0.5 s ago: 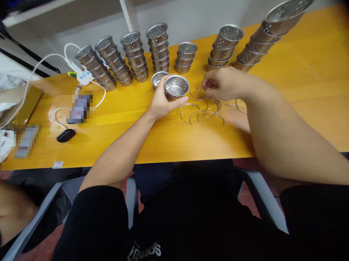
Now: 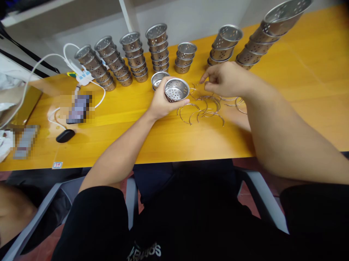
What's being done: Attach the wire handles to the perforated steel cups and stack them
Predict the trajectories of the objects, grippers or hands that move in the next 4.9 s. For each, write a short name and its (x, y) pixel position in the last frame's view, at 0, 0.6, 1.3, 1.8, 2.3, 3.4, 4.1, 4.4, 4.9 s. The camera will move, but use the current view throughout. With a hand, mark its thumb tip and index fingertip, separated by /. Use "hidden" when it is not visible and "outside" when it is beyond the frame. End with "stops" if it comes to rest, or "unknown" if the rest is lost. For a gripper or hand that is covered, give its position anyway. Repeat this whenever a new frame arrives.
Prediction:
perforated steel cup: (177, 91) (179, 89) (181, 93) (179, 93) (178, 91) (177, 89) (150, 66) (161, 73) (160, 75)
curved wire handle: (196, 86) (189, 81) (182, 85) (179, 93) (178, 89) (178, 86) hidden hidden hidden
left hand: (184, 106)/(176, 81) (183, 102)/(178, 77) (190, 106)/(182, 83) (188, 106)/(181, 85) (187, 104)/(180, 82) (183, 101)/(177, 76) (157, 79)/(141, 56) (165, 82)/(153, 62) (166, 81)/(154, 63)
right hand: (207, 84)/(200, 84) (180, 86)/(192, 83) (174, 85)/(181, 86) (177, 97)/(187, 90) (177, 91)/(184, 85) (180, 97)/(176, 92) (182, 81)/(182, 76) (180, 84)/(182, 79) (180, 87)/(182, 82)

